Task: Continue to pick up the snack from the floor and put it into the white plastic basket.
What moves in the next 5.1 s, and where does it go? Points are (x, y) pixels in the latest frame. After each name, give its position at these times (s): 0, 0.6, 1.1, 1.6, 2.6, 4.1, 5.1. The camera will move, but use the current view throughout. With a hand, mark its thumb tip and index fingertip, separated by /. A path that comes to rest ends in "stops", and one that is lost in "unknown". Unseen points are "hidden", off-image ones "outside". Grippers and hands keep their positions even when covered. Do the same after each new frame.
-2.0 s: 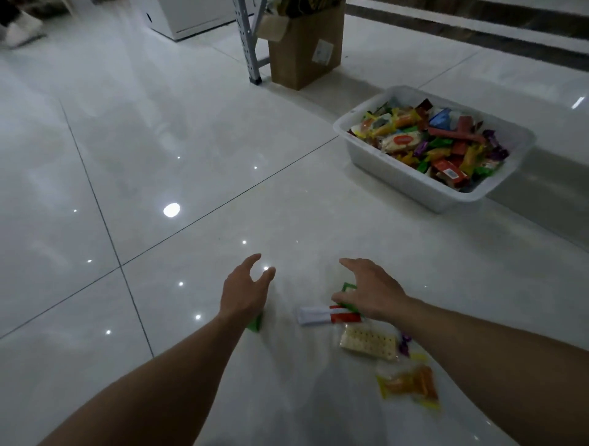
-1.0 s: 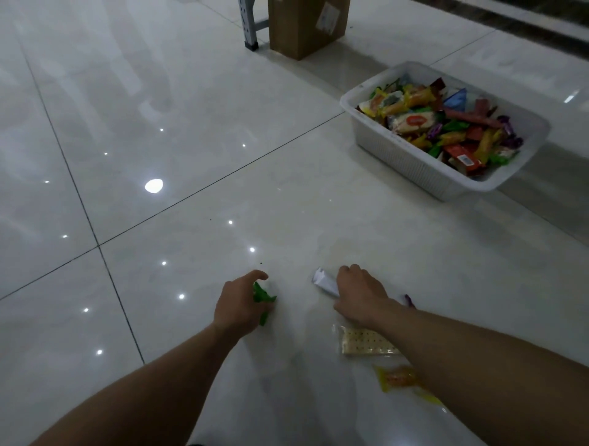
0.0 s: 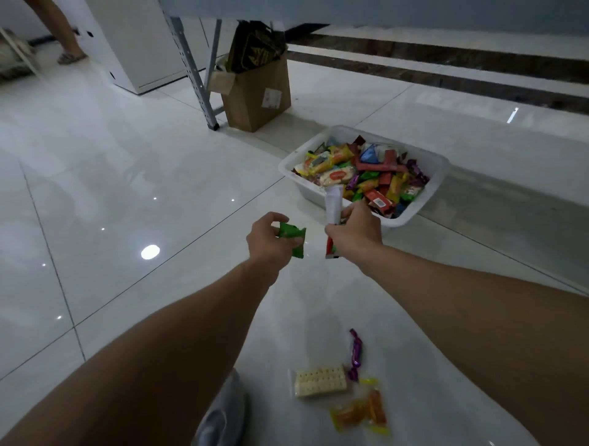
green snack packet: (293, 239) (324, 180) (336, 153) (331, 162) stops
white and red stick packet with small green packet: (333, 221) (367, 177) (361, 136) (342, 141) stops
clear cracker packet: (319, 381) (319, 381) (319, 381) (319, 381) (319, 381) (322, 348) (351, 221)
purple wrapped candy: (355, 354) (355, 354) (355, 354) (355, 354) (355, 354) (367, 304) (395, 218)
left hand: (303, 238)/(290, 219) (325, 176)/(321, 162) (334, 150)/(334, 138) (328, 152)/(325, 140) (326, 271)/(318, 251) (332, 355)/(327, 333) (350, 208)/(351, 197)
right hand: (328, 222)/(342, 213) (358, 180)/(373, 171) (354, 134)/(364, 128) (350, 137)/(362, 122) (349, 306)/(354, 277) (367, 309)/(368, 307) (393, 216)/(397, 211)

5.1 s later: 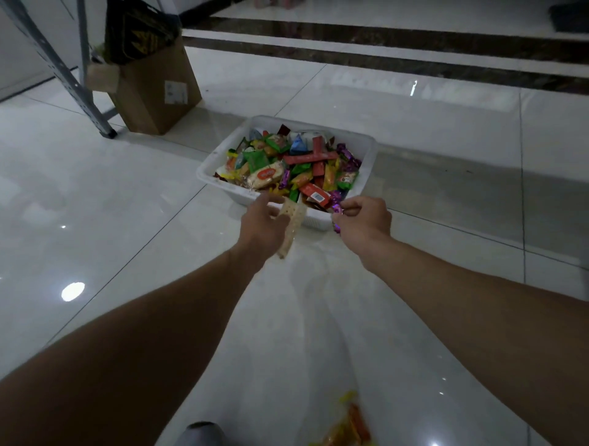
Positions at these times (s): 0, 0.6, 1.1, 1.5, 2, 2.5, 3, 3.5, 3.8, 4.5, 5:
clear cracker packet: (291, 225) (318, 147) (335, 145) stops
purple wrapped candy: (337, 213) (352, 143) (361, 148) (358, 159) stops
orange snack in yellow-edged wrapper: (357, 421) (357, 421) (357, 421) (357, 421) (357, 421) (357, 421) (357, 421) (356, 399) (362, 364) (360, 289) (376, 202)
orange snack in yellow wrapper: (334, 438) (334, 438) (334, 438) (334, 438) (334, 438) (334, 438) (334, 438) (334, 438) (334, 438) (313, 316) (314, 200)
left hand: (287, 212)/(286, 199) (315, 134)/(310, 128) (329, 133)/(325, 127) (325, 138)/(321, 126) (293, 196)/(280, 178) (275, 295)/(259, 270) (301, 362)/(287, 333) (295, 387)/(283, 353) (340, 437)/(319, 389) (322, 324)/(313, 310) (331, 206)/(315, 188)
right hand: (335, 212)/(338, 206) (352, 144)/(353, 135) (361, 143)/(365, 137) (361, 146)/(367, 135) (327, 209)/(332, 192) (314, 320)/(320, 288) (350, 420)/(345, 372) (358, 409)/(347, 380) (358, 378)/(359, 360) (361, 289)/(361, 289) (379, 198)/(376, 199)

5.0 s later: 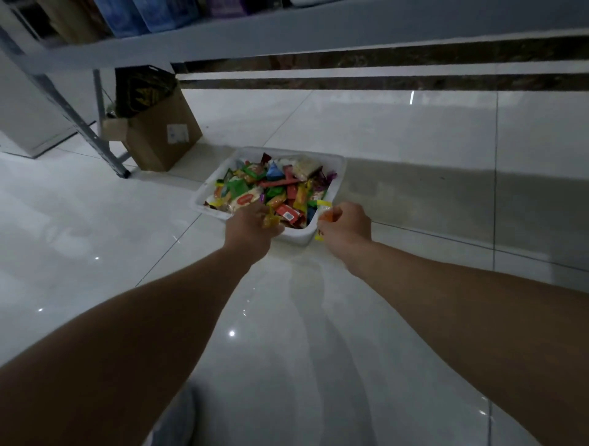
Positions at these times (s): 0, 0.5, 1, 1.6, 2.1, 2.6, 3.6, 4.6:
orange snack in yellow-edged wrapper: (325, 218) (282, 172) (267, 143) (256, 152) hidden hidden hidden hidden
orange snack in yellow wrapper: (271, 221) (232, 171) (240, 145) hidden hidden hidden hidden hidden
white plastic basket of snacks: (271, 193) (271, 193) (271, 193) (271, 193) (271, 193) (265, 191) (283, 173) (290, 162)
left hand: (284, 224)/(272, 210) (239, 175)/(232, 162) (241, 146)/(241, 140) (240, 152)/(241, 146) (229, 168)/(229, 156) (213, 214)/(214, 184) (236, 191)/(236, 166) (243, 177)/(242, 156)
right hand: (326, 214)/(326, 215) (278, 170)/(280, 169) (262, 141)/(262, 140) (253, 144)/(257, 138) (253, 170)/(267, 156) (256, 216)/(296, 173) (282, 208)/(321, 166) (290, 195)/(325, 155)

